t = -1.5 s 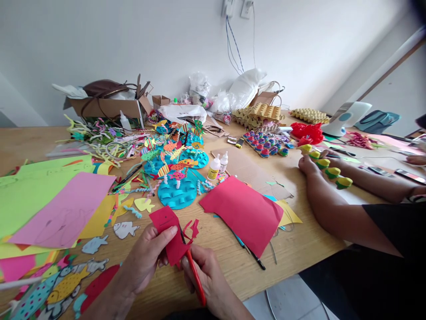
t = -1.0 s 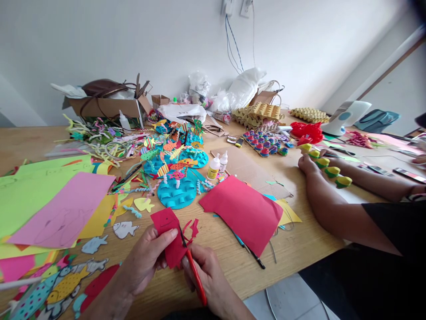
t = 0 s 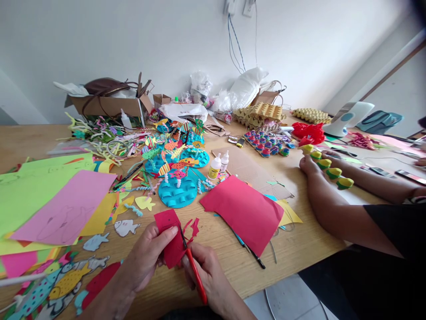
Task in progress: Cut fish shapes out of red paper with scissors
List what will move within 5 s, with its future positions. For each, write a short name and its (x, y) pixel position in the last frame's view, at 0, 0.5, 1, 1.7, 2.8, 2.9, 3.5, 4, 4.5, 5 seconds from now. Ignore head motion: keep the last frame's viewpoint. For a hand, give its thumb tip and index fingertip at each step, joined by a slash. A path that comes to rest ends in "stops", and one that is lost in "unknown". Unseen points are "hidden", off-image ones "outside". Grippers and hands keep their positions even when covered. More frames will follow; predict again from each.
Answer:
small piece of red paper: (170, 237) (170, 237) (169, 241) (169, 246) (169, 249) (169, 250) (168, 251) (167, 252) (166, 255) (165, 255)

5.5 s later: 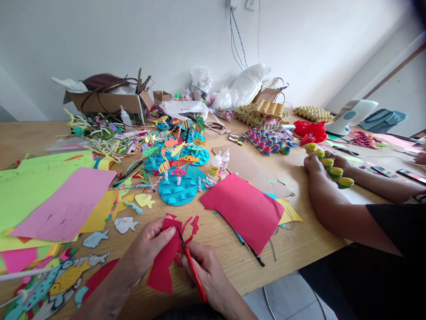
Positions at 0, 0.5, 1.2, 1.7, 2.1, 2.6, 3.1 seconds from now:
red-handled scissors: (190, 260) (189, 260) (189, 260) (191, 263) (208, 249) (200, 252) (208, 211)
small piece of red paper: (164, 253) (164, 254) (164, 259) (166, 265) (166, 273) (168, 283) (163, 222)
left hand: (180, 228)/(180, 235) (180, 229)/(180, 237) (181, 232)/(178, 242) (186, 236)/(182, 245) (184, 256)/(180, 265) (181, 275)/(170, 282) (177, 256)/(181, 249)
right hand: (180, 253)/(190, 271) (180, 255)/(189, 271) (179, 256)/(192, 272) (183, 259)/(192, 276) (192, 261)/(197, 256) (190, 267)/(193, 260) (188, 216)/(194, 210)

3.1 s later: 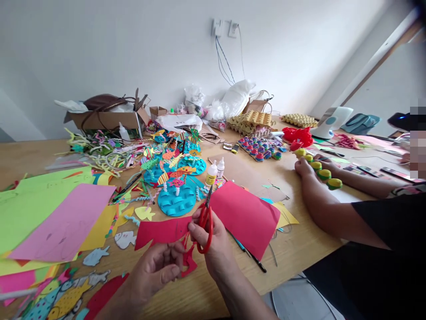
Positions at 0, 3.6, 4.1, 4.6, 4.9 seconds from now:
red-handled scissors: (206, 219) (182, 264) (185, 266) stops
small piece of red paper: (164, 232) (142, 238) (144, 233) (147, 234) (148, 232)
left hand: (179, 264)/(182, 259) (167, 232)/(170, 238) (168, 233)/(172, 239) (170, 235)/(174, 242) (171, 235)/(174, 241)
right hand: (188, 225)/(193, 219) (171, 256)/(184, 275) (172, 261)/(185, 278) (174, 259)/(184, 277) (176, 260)/(185, 279)

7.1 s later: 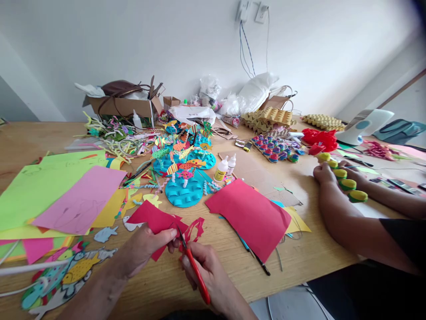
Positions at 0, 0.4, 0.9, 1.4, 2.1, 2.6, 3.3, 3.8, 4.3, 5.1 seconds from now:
small piece of red paper: (158, 220) (157, 221) (159, 221) (160, 220) (161, 221) (163, 222) (165, 224) stops
left hand: (177, 230)/(179, 241) (177, 234)/(178, 240) (174, 229)/(175, 244) (174, 230)/(173, 243) (175, 228)/(174, 247) (178, 229)/(176, 247) (179, 230)/(175, 248) (178, 231)/(173, 248) (175, 234)/(170, 251) (175, 228)/(170, 249)

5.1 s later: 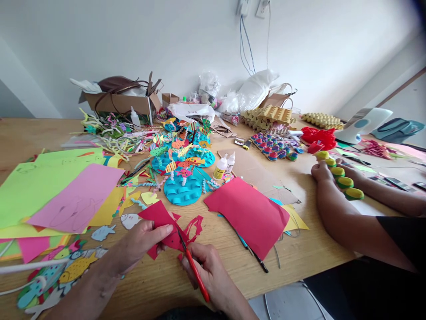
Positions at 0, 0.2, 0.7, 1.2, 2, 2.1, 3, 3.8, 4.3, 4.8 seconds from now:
small piece of red paper: (164, 224) (165, 224) (165, 224) (166, 226) (168, 230) stops
left hand: (174, 227)/(168, 247) (176, 226)/(170, 247) (176, 228)/(171, 246) (178, 230)/(173, 247) (177, 232)/(171, 248) (177, 232)/(171, 249) (177, 231)/(170, 249) (178, 232)/(170, 249) (180, 233)/(171, 249) (178, 229)/(173, 242)

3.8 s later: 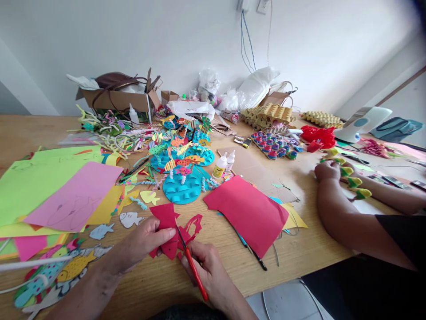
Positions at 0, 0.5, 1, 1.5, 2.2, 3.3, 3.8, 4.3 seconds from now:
left hand: (178, 230)/(169, 248) (180, 231)/(170, 248) (177, 228)/(172, 241) (178, 228)/(173, 242) (176, 227)/(172, 239) unknown

